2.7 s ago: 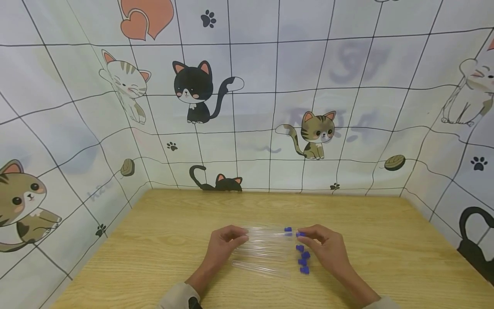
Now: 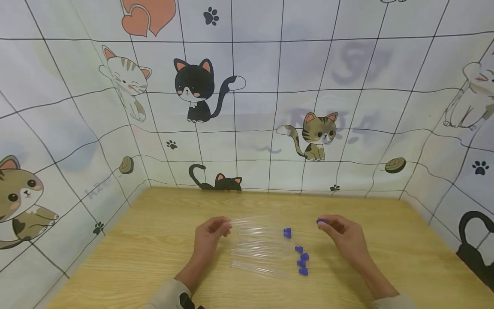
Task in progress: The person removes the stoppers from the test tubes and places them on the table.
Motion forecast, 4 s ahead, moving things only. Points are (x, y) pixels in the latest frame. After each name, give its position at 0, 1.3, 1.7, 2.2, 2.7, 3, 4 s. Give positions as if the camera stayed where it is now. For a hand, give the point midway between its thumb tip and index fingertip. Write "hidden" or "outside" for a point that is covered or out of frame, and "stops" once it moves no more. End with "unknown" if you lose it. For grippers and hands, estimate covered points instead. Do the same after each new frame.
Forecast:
clear test tube: (250, 221) (262, 235) stops
blue stopper: (322, 221) (299, 242) stops
left hand: (235, 224) (242, 232) (244, 236) (243, 235) stops
right hand: (318, 224) (302, 240) (301, 240) (301, 236) (298, 235) stops

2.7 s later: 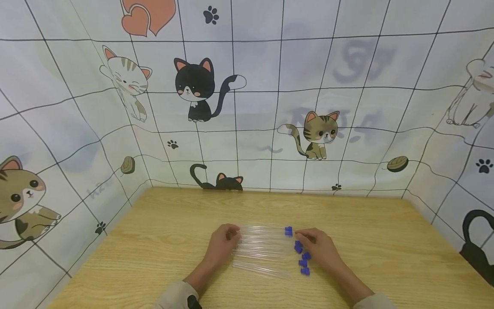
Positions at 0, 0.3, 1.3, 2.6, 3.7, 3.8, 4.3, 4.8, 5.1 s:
blue stopper: (289, 233) (289, 233) (289, 233) (295, 232) (298, 231) stops

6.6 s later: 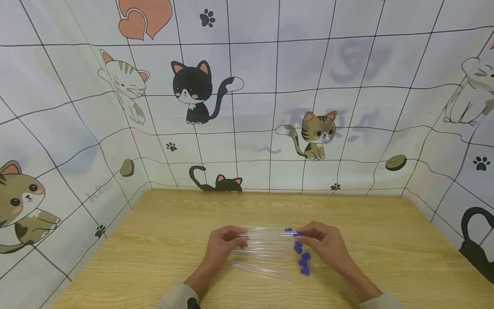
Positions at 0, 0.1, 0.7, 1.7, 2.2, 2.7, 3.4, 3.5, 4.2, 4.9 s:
clear test tube: (269, 235) (269, 235) (268, 234) (262, 229) (262, 229) (235, 212) (251, 222) (251, 223) (261, 231) (265, 233)
blue stopper: (298, 234) (298, 235) (296, 235) (291, 231) (291, 232) (322, 220) (311, 223) (310, 225) (301, 237) (297, 237)
left hand: (249, 235) (248, 235) (247, 233) (242, 228) (241, 228) (214, 217) (232, 223) (232, 224) (243, 228) (245, 232)
right hand: (300, 237) (300, 238) (299, 238) (294, 235) (293, 235) (322, 223) (314, 224) (312, 226) (304, 235) (299, 235)

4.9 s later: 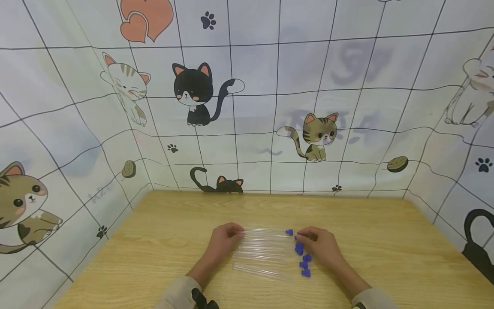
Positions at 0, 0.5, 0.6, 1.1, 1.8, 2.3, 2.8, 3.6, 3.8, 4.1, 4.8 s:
clear test tube: (265, 229) (265, 229) (265, 229) (265, 229) (262, 225) (269, 217) (267, 218) (270, 219) (271, 218) (272, 218) (266, 221)
blue stopper: (289, 232) (289, 232) (289, 232) (289, 232) (289, 228) (297, 216) (295, 221) (298, 220) (299, 219) (299, 218) (294, 225)
left hand: (246, 233) (245, 232) (244, 232) (240, 227) (241, 224) (246, 218) (247, 216) (251, 219) (251, 219) (252, 220) (247, 218)
right hand: (300, 236) (301, 235) (302, 233) (299, 231) (297, 229) (302, 219) (301, 223) (299, 221) (300, 220) (302, 220) (296, 227)

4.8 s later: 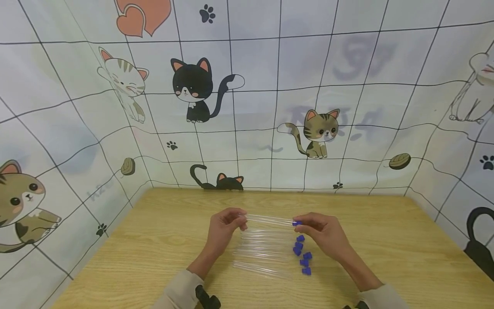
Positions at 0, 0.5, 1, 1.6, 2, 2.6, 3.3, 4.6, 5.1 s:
clear test tube: (269, 220) (271, 218) (272, 219) (271, 222) (273, 219) (272, 219) (274, 221) hidden (259, 211)
blue stopper: (297, 223) (299, 220) (300, 221) (299, 228) (302, 222) (301, 222) (303, 223) hidden (313, 213)

